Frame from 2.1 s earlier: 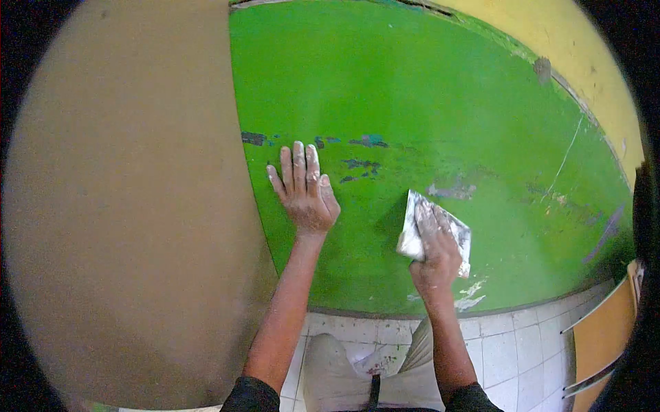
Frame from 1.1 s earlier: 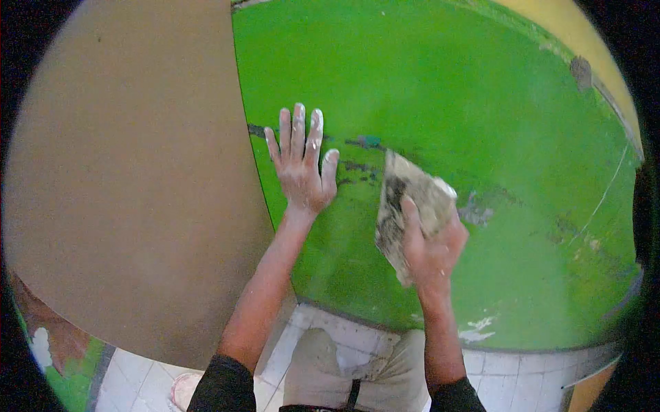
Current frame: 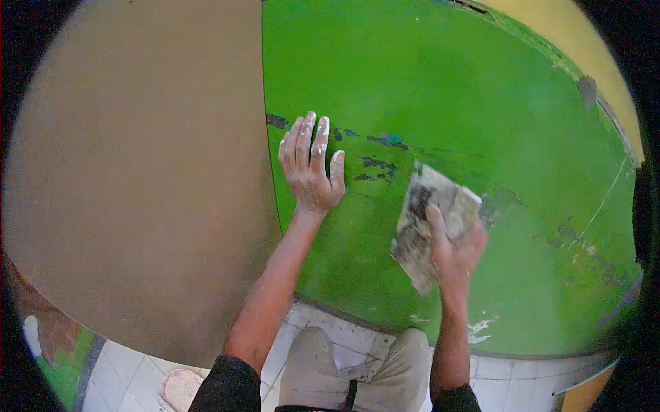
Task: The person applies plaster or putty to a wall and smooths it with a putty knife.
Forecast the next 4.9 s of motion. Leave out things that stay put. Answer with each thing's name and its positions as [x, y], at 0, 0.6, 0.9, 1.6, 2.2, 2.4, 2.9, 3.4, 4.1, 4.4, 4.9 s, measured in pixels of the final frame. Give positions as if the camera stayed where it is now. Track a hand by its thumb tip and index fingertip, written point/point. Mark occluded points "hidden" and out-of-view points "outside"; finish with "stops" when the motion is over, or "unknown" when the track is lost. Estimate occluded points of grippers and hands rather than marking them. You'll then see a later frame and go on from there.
wide plaster-stained putty knife: [431, 220] [411, 192] [408, 176] [447, 190] [443, 188] [429, 204] [413, 192] [413, 199] [401, 185] [396, 152] [386, 202]
left hand: [337, 150]/[324, 120] [328, 153]/[325, 126] [332, 152]/[328, 123] [382, 208]/[369, 172] [420, 225]/[428, 174] [408, 240]/[421, 191] [399, 208]/[417, 165] [403, 208]/[418, 173] [386, 203]/[396, 166] [373, 187]/[387, 135] [374, 229]/[380, 180]
right hand: [437, 205]/[447, 195] [413, 179]/[427, 160] [414, 165]/[428, 149] [453, 170]/[466, 158] [456, 181]/[460, 177] [465, 186]/[472, 179] [461, 180]/[470, 171] [465, 187]/[471, 181] [452, 173]/[456, 161] [453, 137]/[454, 129] [429, 181]/[431, 168]

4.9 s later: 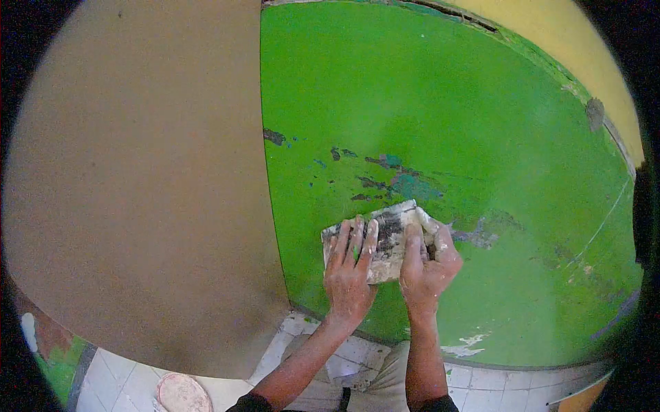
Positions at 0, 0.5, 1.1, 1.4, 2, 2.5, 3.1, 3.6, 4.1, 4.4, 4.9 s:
wide plaster-stained putty knife: [375, 244] [360, 225] [359, 240] [365, 235] [359, 208] [362, 230] [334, 190] [334, 203] [375, 237] [369, 193] [376, 259]
left hand: [364, 264]/[370, 222] [359, 253]/[355, 206] [350, 262]/[354, 220] [353, 260]/[363, 213] [348, 239]/[356, 186] [348, 257]/[357, 210] [332, 236]/[326, 177] [327, 236]/[320, 188] [358, 254]/[376, 209] [344, 219]/[361, 165] [358, 276]/[375, 237]
right hand: [417, 226]/[420, 213] [397, 208]/[397, 195] [398, 222]/[398, 213] [408, 212]/[410, 201] [405, 188]/[405, 173] [402, 204]/[400, 196] [368, 158]/[366, 155] [364, 174]/[361, 167] [422, 219]/[428, 203] [422, 170]/[420, 160] [417, 253]/[420, 242]

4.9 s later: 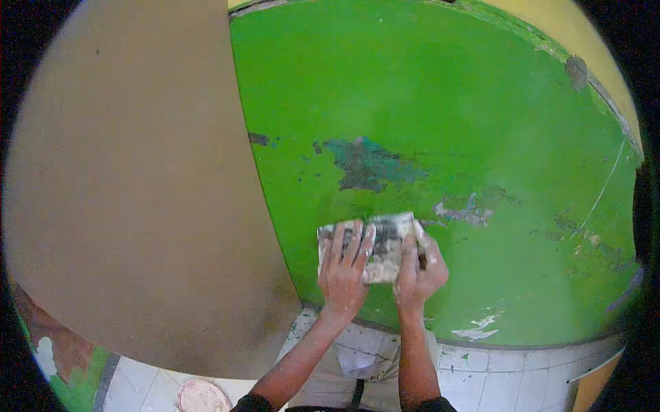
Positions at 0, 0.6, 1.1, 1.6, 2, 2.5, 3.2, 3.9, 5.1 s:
wide plaster-stained putty knife: [371, 249] [380, 253] [385, 256] [403, 253] [376, 233] [409, 242] [422, 234] [357, 226] [375, 232]
left hand: [358, 268]/[368, 228] [372, 274]/[380, 233] [380, 282]/[381, 237] [409, 294]/[395, 248] [386, 278]/[362, 231] [427, 280]/[415, 237] [437, 271]/[419, 231] [366, 251]/[377, 210] [375, 260]/[397, 225]
right hand: [411, 238]/[413, 227] [419, 239]/[423, 227] [419, 244]/[420, 229] [426, 239]/[425, 231] [389, 214]/[386, 204] [418, 213]/[417, 206] [428, 208]/[427, 200] [394, 209]/[399, 202] [421, 229]/[427, 222]

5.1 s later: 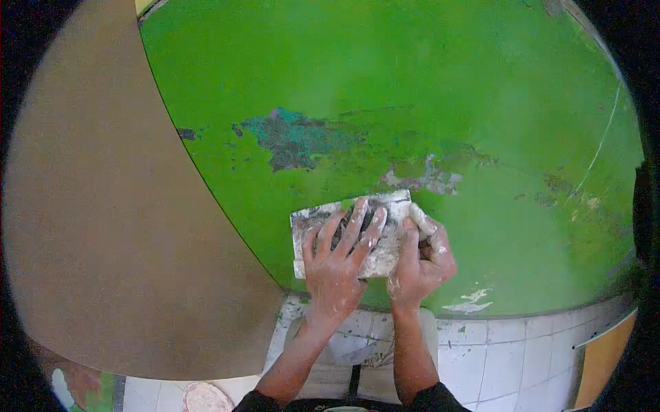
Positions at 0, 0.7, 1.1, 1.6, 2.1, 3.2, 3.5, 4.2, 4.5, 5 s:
wide plaster-stained putty knife: [354, 236] [366, 230] [374, 224] [399, 174] [347, 191] [349, 236] [350, 233] [320, 199] [335, 236] [306, 178]
left hand: [358, 264]/[378, 224] [367, 241]/[387, 206] [378, 253]/[403, 205] [394, 203]/[439, 147] [355, 219]/[364, 170] [354, 265]/[368, 214] [360, 260]/[368, 208] [337, 231]/[334, 179] [345, 257]/[350, 211] [326, 206]/[308, 148]
right hand: [407, 228]/[412, 218] [423, 215]/[425, 207] [437, 209]/[439, 195] [472, 163]/[472, 154] [411, 170]/[409, 157] [399, 219]/[397, 204] [399, 210]/[398, 197] [372, 179]/[368, 164] [381, 216]/[379, 202] [348, 144]/[345, 135]

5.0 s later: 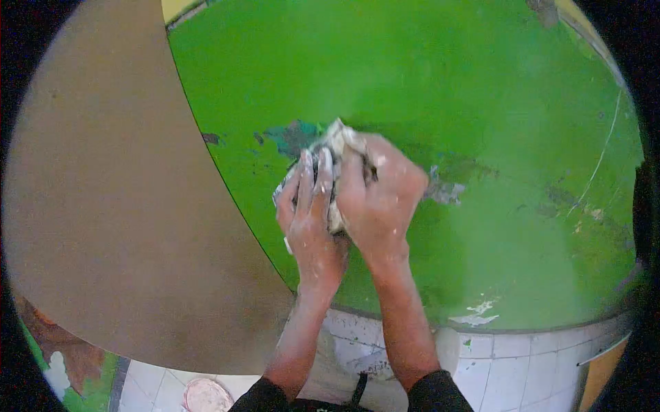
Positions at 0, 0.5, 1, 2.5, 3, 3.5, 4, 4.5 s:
wide plaster-stained putty knife: [319, 185] [349, 227] [356, 239] [350, 227] [345, 225] [329, 178] [338, 190] [345, 209]
left hand: [336, 213]/[322, 159] [358, 249]/[365, 206] [364, 267]/[374, 217] [358, 250]/[371, 199] [352, 256]/[364, 202] [341, 217]/[355, 150] [350, 232]/[368, 159] [356, 237]/[367, 181]
right hand: [356, 157]/[353, 149] [401, 211]/[401, 197] [402, 219]/[403, 211] [405, 207]/[405, 193] [392, 204]/[394, 190] [395, 147]/[394, 135] [414, 157]/[412, 145] [404, 181]/[404, 169]

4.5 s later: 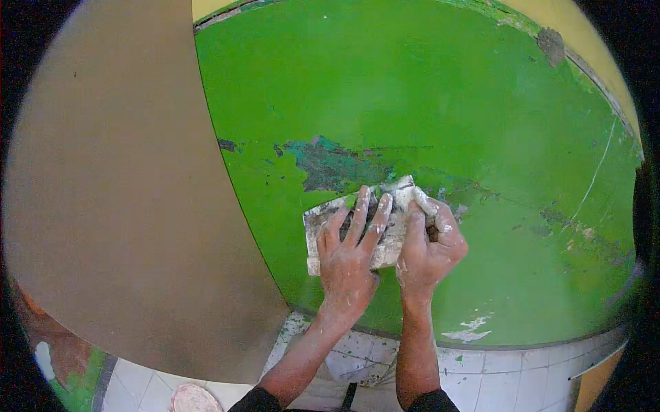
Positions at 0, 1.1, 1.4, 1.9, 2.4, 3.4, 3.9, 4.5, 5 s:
wide plaster-stained putty knife: [363, 227] [363, 311] [381, 326] [412, 347] [408, 350] [467, 208] [427, 172] [388, 152] [365, 137]
left hand: [369, 251]/[384, 203] [353, 334]/[361, 302] [370, 355]/[372, 330] [394, 207]/[365, 157] [399, 257]/[415, 230] [351, 231]/[359, 204] [296, 186]/[272, 162] [351, 126]/[356, 112] [312, 131]/[310, 112]
right hand: [417, 205]/[418, 195] [383, 296]/[388, 288] [361, 341]/[369, 331] [415, 344]/[423, 340] [412, 347]/[418, 342] [464, 181]/[486, 153] [416, 161]/[444, 125] [346, 152]/[358, 122] [434, 169]/[440, 137]

